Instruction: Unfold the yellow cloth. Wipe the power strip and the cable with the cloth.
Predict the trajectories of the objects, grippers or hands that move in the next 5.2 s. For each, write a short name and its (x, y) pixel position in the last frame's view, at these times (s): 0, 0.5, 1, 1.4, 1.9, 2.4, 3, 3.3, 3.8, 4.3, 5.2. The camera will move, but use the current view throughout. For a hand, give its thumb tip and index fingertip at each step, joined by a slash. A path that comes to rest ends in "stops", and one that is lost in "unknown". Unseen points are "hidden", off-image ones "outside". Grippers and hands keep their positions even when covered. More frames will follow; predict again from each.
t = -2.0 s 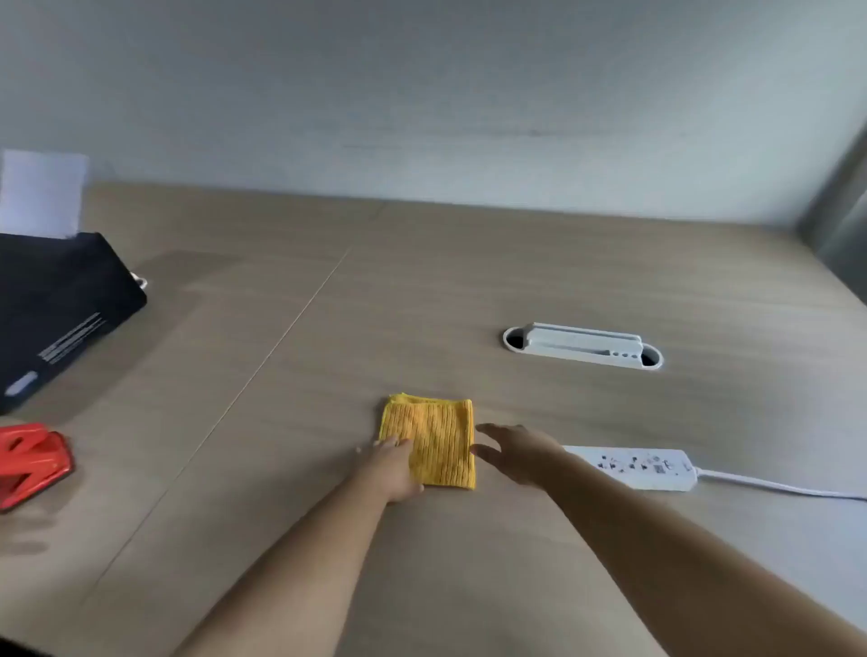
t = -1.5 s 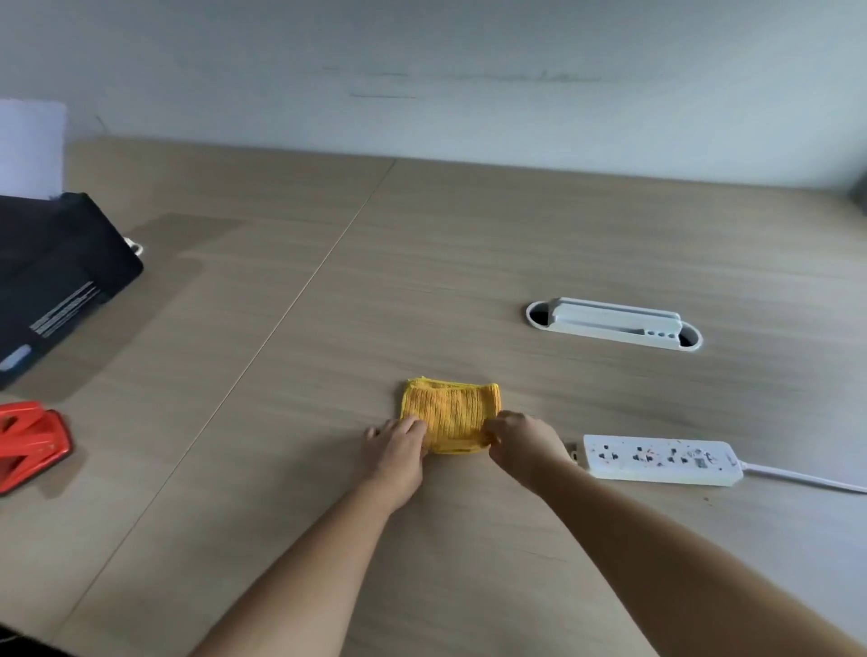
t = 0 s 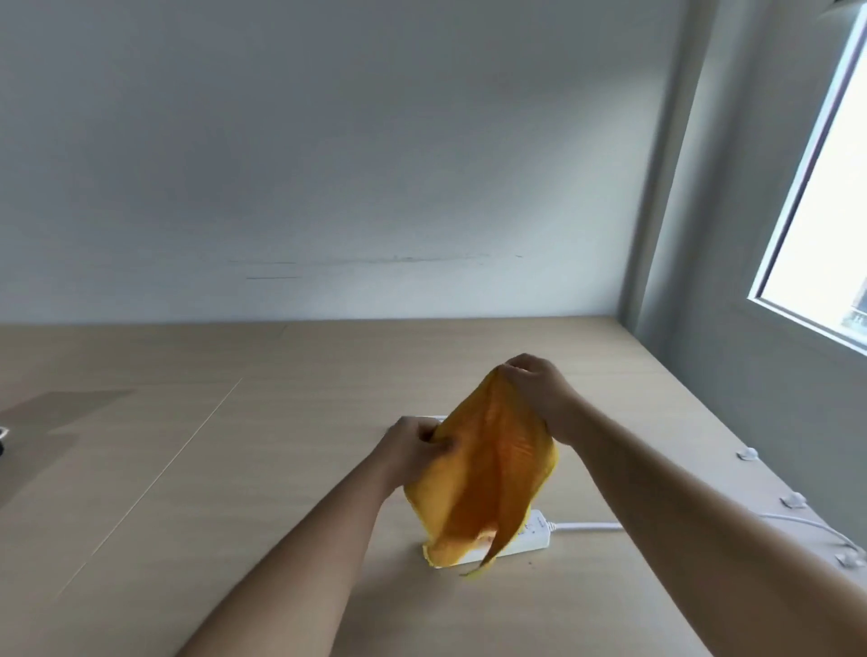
yellow cloth: (482, 470) (454, 469) (481, 434) (506, 418) (487, 467) (452, 509) (467, 522) (479, 554) (451, 518) (447, 533) (491, 558)
white power strip with cable: (504, 541) (504, 541) (504, 541) (504, 541) (504, 541) (486, 535) (481, 536) (482, 534) (481, 539) (486, 536) (486, 534)
left hand: (465, 443)/(450, 453) (505, 366)/(504, 365) (411, 383)/(406, 383) (482, 454)/(486, 441) (442, 511)/(435, 498) (449, 557)/(439, 528) stops
right hand: (500, 364)/(495, 371) (505, 436)/(502, 443) (511, 425)/(506, 430) (495, 410)/(502, 381) (510, 483)/(478, 451) (478, 521)/(437, 507) (468, 509)/(457, 515) (474, 538)/(456, 542) (466, 516)/(448, 517) (456, 526)/(430, 523) (485, 539)/(461, 532)

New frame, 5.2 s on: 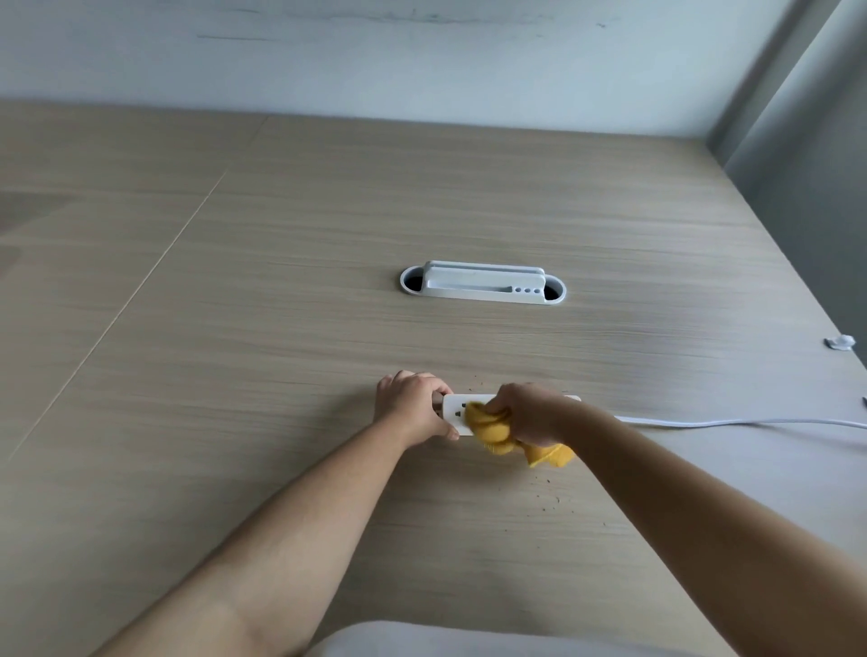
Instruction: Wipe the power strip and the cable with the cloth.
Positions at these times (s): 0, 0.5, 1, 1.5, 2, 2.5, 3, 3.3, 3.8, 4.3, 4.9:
yellow cloth: (512, 440) (529, 433) (509, 398) (486, 429) (521, 432) (568, 411) (602, 386) (568, 427) (588, 427) (552, 423) (578, 415)
left hand: (465, 436)/(454, 396) (461, 435)/(454, 394) (478, 433)/(473, 388) (479, 434)/(476, 394) (478, 432)/(472, 390) (474, 433)/(474, 394) (472, 435)/(473, 398) (515, 440)/(508, 400) (509, 440)/(507, 402) (509, 437)/(510, 400) (506, 433)/(507, 400)
right hand: (508, 420)/(479, 408) (536, 415)/(502, 400) (504, 393)/(500, 389) (483, 429)/(464, 414) (519, 409)/(514, 402) (575, 393)/(569, 386) (604, 400)/(600, 387) (570, 425)/(564, 409) (591, 412)/(584, 404) (559, 431)/(542, 416) (581, 420)/(574, 416)

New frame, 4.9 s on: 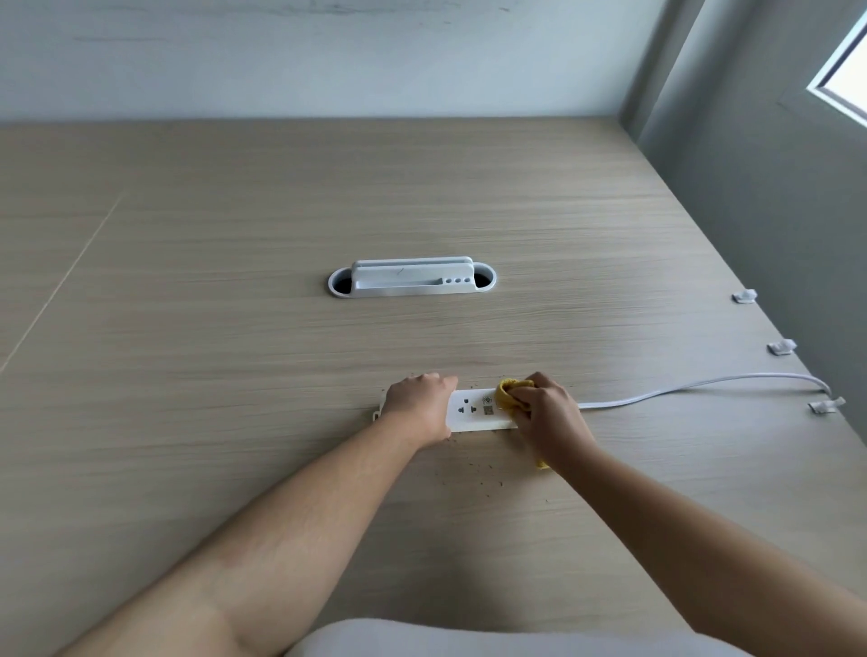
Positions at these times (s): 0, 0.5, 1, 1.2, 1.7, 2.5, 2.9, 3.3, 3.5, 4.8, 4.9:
yellow cloth: (512, 398) (507, 398) (486, 422) (556, 374) (482, 405) (482, 405) (493, 413) (478, 396) (474, 388) (525, 392) (583, 381)
left hand: (446, 426)/(444, 394) (449, 429)/(444, 396) (450, 430)/(448, 394) (448, 432)/(447, 397) (452, 430)/(451, 391) (453, 432)/(451, 394) (451, 434)/(448, 397) (432, 431)/(428, 385) (398, 441)/(399, 402) (421, 429)/(417, 393) (419, 430)/(417, 393)
right hand: (515, 403)/(509, 400) (512, 408)/(498, 399) (495, 431)/(481, 420) (563, 380)/(559, 373) (485, 414)/(474, 394) (500, 428)/(474, 409) (512, 429)/(487, 418) (494, 410)/(465, 392) (491, 402)/(465, 381) (533, 422)/(516, 394) (592, 405)/(579, 384)

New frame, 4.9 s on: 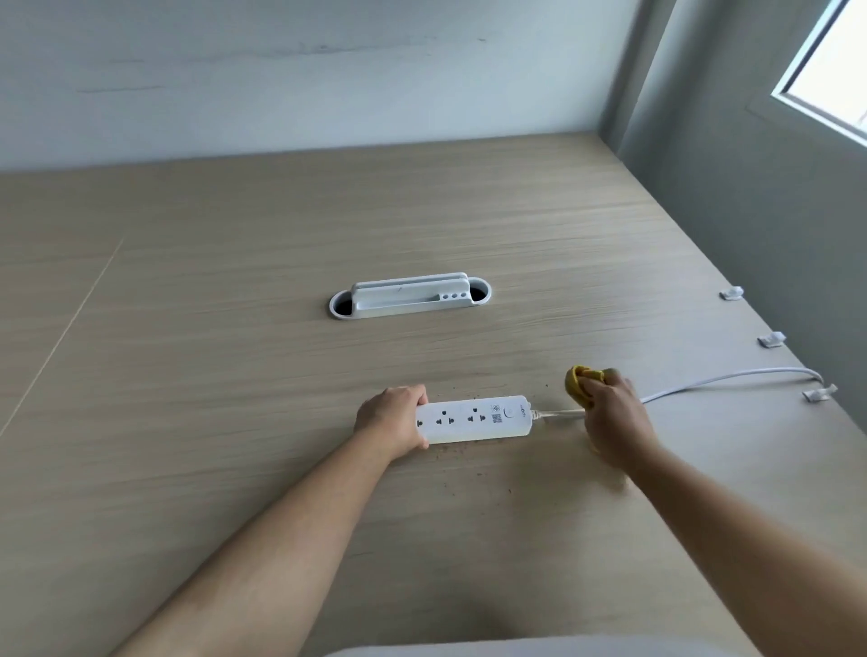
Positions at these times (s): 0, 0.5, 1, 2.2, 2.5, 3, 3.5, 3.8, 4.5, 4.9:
yellow cloth: (583, 385) (576, 397) (627, 412) (695, 416) (620, 423) (624, 404) (611, 407) (653, 403) (683, 417) (770, 412)
white power strip with cable: (462, 420) (445, 421) (438, 425) (432, 419) stops
left hand: (426, 442)/(422, 407) (534, 433)/(515, 387) (513, 432)/(506, 401) (511, 437)/(509, 402) (514, 438)/(511, 402) (516, 437)/(509, 399) (519, 437)/(512, 401) (516, 436)/(511, 399) (515, 431)/(506, 401) (507, 429)/(503, 401)
right hand: (593, 408)/(578, 388) (572, 411)/(572, 413) (618, 411)/(617, 416) (687, 425)/(680, 413) (597, 428)/(595, 428) (573, 413)/(555, 391) (589, 412)/(583, 393) (634, 415)/(627, 396) (667, 404)/(664, 393) (753, 402)/(737, 386)

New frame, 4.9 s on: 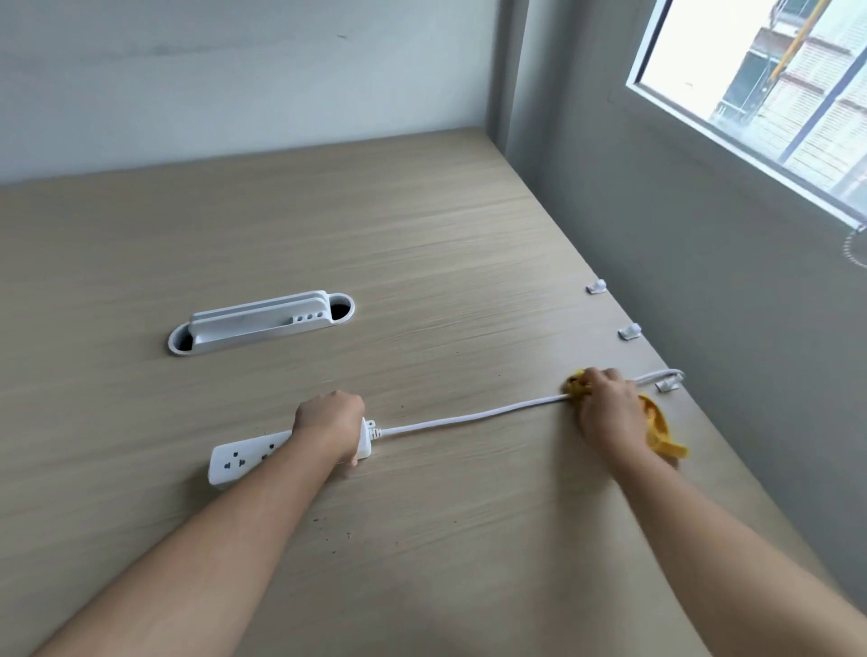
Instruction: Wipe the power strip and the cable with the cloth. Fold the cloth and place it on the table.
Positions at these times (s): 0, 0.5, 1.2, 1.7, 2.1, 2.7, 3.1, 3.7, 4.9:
yellow cloth: (616, 410) (473, 446) (513, 440) (566, 416) (437, 506) (287, 597) (211, 595) (15, 534) outside
white power strip with cable: (290, 452) (288, 451) (289, 451) (293, 453) (344, 434) stops
left hand: (347, 464)/(347, 432) (353, 465)/(345, 432) (351, 463)/(348, 433) (350, 453)/(351, 431) (407, 550)/(378, 467) (286, 558)/(269, 584) (127, 519)/(132, 504) outside outside
right hand: (600, 402)/(588, 386) (422, 443)/(406, 422) (474, 418)/(463, 404) (566, 406)/(555, 387) (436, 454)/(448, 448) (254, 628)/(296, 538) (220, 472)/(216, 478) outside (135, 558)/(148, 556)

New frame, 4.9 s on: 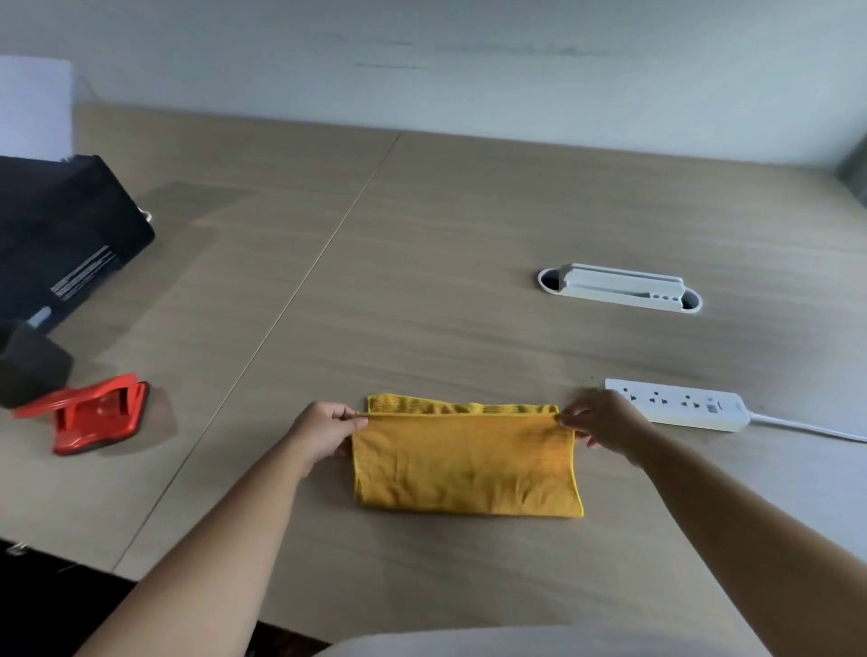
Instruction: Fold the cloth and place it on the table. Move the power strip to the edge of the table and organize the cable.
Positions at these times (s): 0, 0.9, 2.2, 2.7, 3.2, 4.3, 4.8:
yellow cloth: (467, 458) (457, 446) (425, 446) (440, 435) (482, 391) (493, 391) (497, 395)
left hand: (365, 423)/(363, 429) (559, 430)/(540, 435) (390, 416)/(385, 433) (426, 403)/(404, 383) (469, 426)/(462, 365) (455, 412)/(458, 414) (506, 390)/(500, 390)
right hand: (558, 423)/(563, 427) (571, 500)/(573, 507) (465, 425)/(484, 437) (473, 421)/(490, 437) (495, 412)/(506, 368) (536, 450)/(533, 451) (619, 418)/(610, 412)

